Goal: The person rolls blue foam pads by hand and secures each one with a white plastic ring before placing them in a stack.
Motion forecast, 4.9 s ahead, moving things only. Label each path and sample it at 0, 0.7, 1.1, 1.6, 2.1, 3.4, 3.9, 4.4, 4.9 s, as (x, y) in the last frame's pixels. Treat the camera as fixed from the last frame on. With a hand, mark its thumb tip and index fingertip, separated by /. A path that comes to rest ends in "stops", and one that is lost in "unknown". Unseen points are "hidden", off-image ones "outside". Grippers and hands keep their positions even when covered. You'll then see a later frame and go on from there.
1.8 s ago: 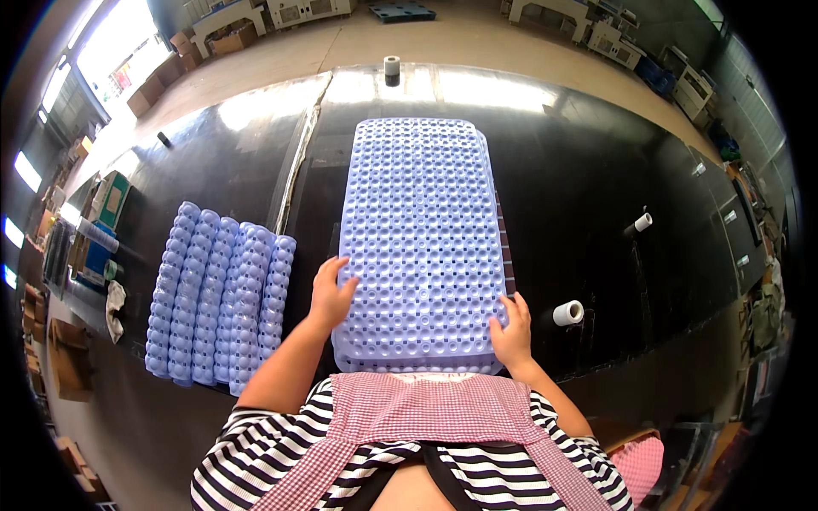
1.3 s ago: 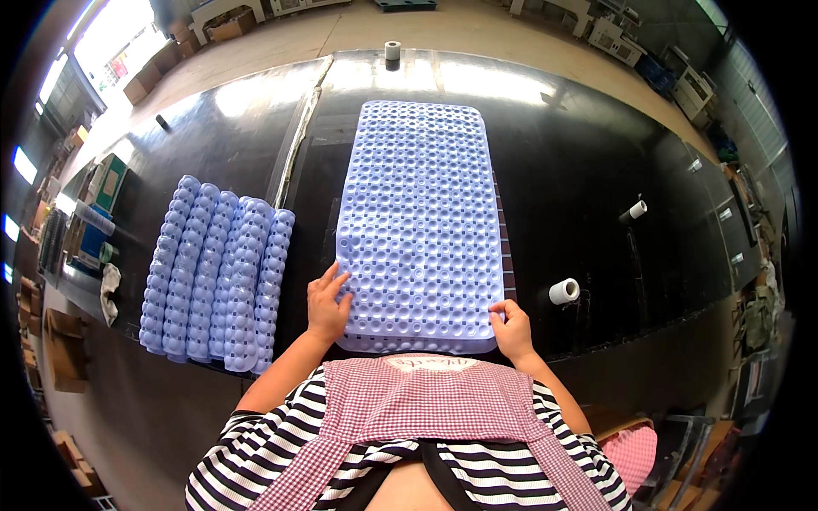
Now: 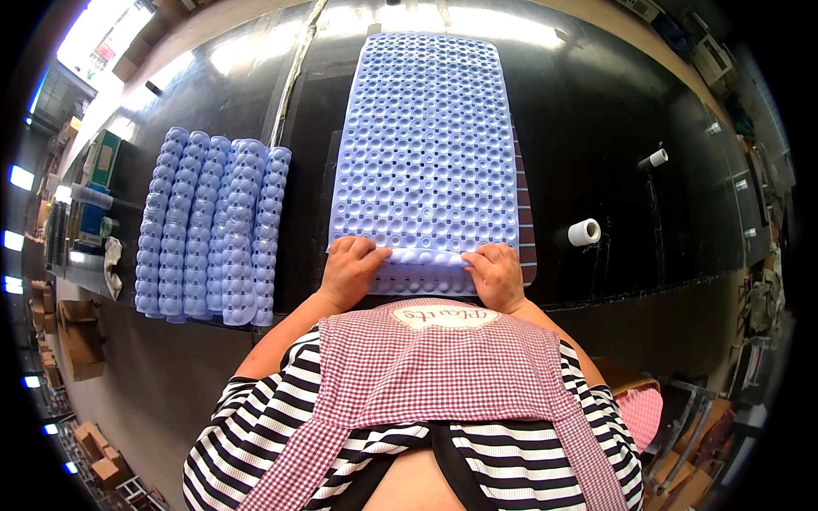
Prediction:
blue bubble mat: (426, 147) (428, 141) (429, 135) (425, 125) (430, 112) (424, 138) (432, 112) (432, 122) (428, 192)
left hand: (378, 263)/(388, 251) (382, 243)/(375, 237) (385, 216)/(380, 210) (413, 239)/(400, 197) (427, 149)/(412, 124) (439, 183)/(440, 166) (446, 124)/(440, 114) (427, 157)/(431, 134) (368, 229)/(360, 213)
right hand: (470, 269)/(466, 258) (471, 253)/(474, 244) (475, 222)/(477, 211) (455, 243)/(471, 197) (460, 187)/(460, 169) (451, 185)/(449, 161) (455, 160)/(455, 137) (458, 152)/(446, 136) (504, 241)/(506, 228)

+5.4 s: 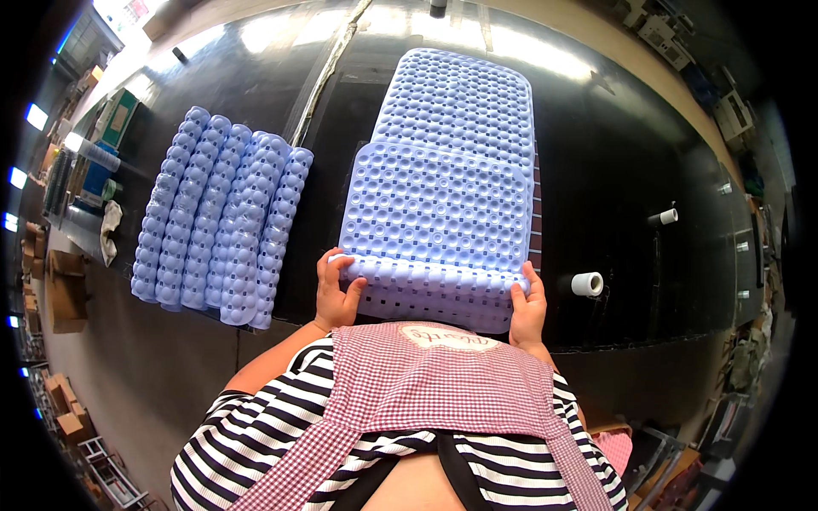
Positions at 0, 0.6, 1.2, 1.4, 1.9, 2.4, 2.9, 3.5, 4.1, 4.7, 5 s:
blue bubble mat: (438, 227) (436, 204) (445, 191) (442, 196) (449, 182) (448, 231) (448, 254) (453, 254) (449, 265) (452, 227) (457, 197)
white plastic film roll: (587, 285) (587, 285) (587, 285) (587, 285) (587, 285) (583, 284) (578, 262) (464, 262) (450, 314) (471, 196) (455, 238)
left hand: (363, 281)/(348, 259) (443, 261)/(445, 219) (443, 233)/(449, 200) (443, 239)/(449, 202) (445, 209)/(449, 178) (433, 252)/(447, 225) (436, 279)/(450, 249) (454, 281)/(470, 255) (444, 255)/(431, 235) (423, 259)/(441, 221) (437, 206)/(444, 169)
right hand: (513, 286)/(523, 265) (497, 245)/(506, 221) (456, 244)/(474, 204) (452, 250)/(474, 210) (466, 199)/(488, 161) (586, 279)/(585, 267) (580, 259)/(577, 257) (456, 254)/(461, 256) (435, 302)/(488, 240) (464, 194)/(462, 185) (447, 236)/(448, 211)

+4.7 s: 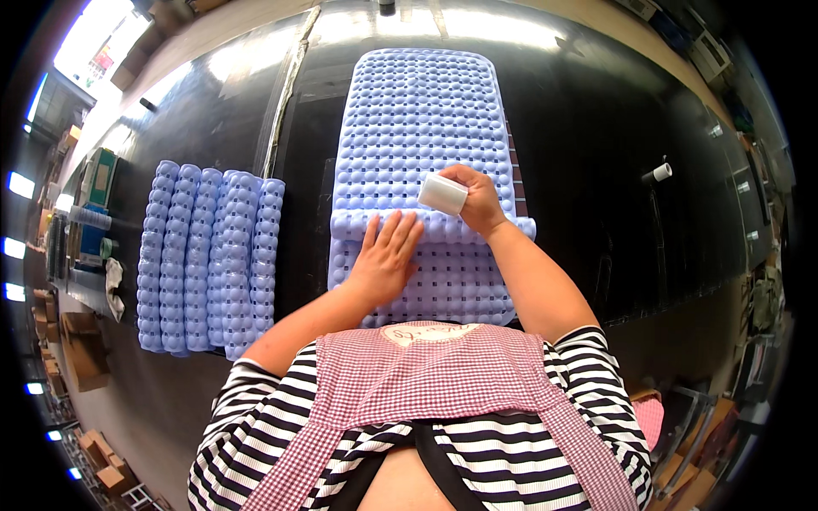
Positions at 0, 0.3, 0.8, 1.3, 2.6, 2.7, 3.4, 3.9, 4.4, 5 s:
blue bubble mat: (432, 227) (434, 195) (432, 153) (436, 215) (390, 147) (329, 159) (208, 265) stops
blue bubble mat: (419, 160) (419, 160) (419, 160) (419, 160) (419, 160) (419, 160) (419, 160) (420, 196) (422, 204) (443, 127)
white plastic film roll: (442, 194) (433, 240) (436, 128) (439, 273) (542, 245) (567, 259) stops
left hand: (410, 265)/(419, 224) (415, 208)/(415, 169) (415, 169)/(414, 140) (417, 215)/(412, 202) (394, 165)/(373, 143) (333, 190)/(307, 163) (295, 289)/(280, 264) (356, 295)/(339, 267) (342, 277)/(350, 266) outside
right hand: (437, 192)/(434, 183) (427, 238)/(423, 214) (431, 127)/(426, 131) (437, 272)/(431, 246) (547, 240)/(543, 237) (572, 259)/(573, 255) (557, 271)/(569, 257) (495, 295)/(515, 269) (515, 276)/(509, 270) (698, 67)/(678, 24)

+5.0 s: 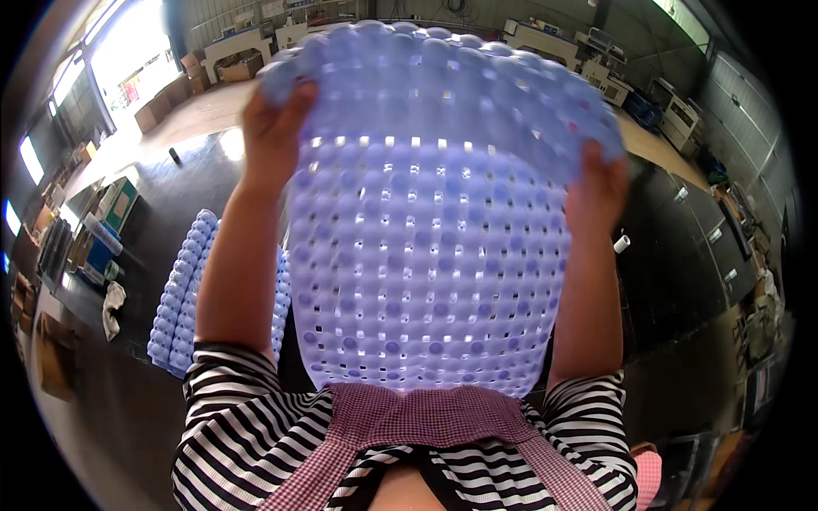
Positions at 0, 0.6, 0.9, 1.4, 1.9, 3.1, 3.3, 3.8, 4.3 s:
blue bubble mat: (432, 217) (413, 268) (412, 267) (414, 268) (414, 256) (412, 262) (412, 262) (412, 258) (414, 255)
left hand: (309, 97)/(304, 73) (334, 318)/(331, 304) (341, 348)/(337, 337) (353, 364)/(354, 346) (358, 316)/(349, 298) (364, 349)/(371, 344) (371, 344)/(370, 337) (368, 337)/(364, 331) (378, 347)/(381, 325)
right hand: (588, 147)/(586, 119) (469, 349)/(476, 328) (469, 342)/(478, 324) (489, 333)/(495, 316) (440, 350)/(434, 328) (449, 358)/(444, 355) (447, 352)/(446, 348) (447, 347)/(450, 341) (449, 357)/(448, 332)

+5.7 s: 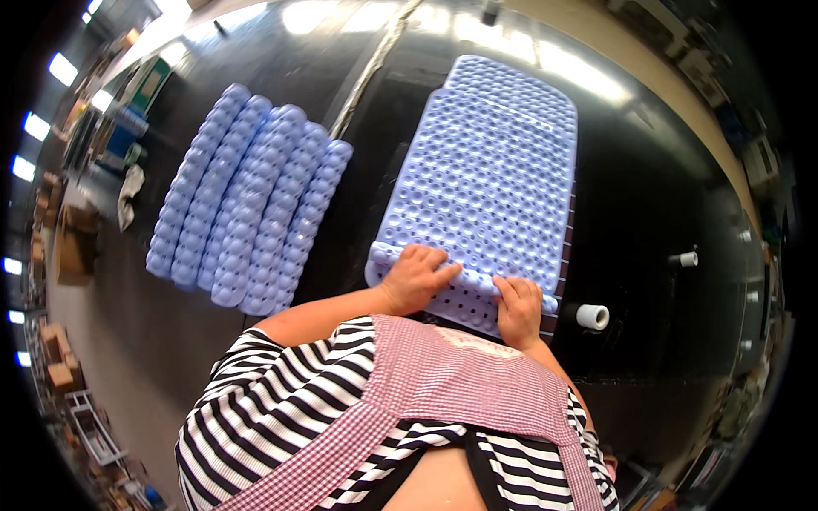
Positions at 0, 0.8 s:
blue bubble mat: (483, 204) (495, 164)
left hand: (442, 283)/(458, 268) (493, 218)/(502, 200)
right hand: (500, 297)/(496, 280) (503, 214)/(517, 189)

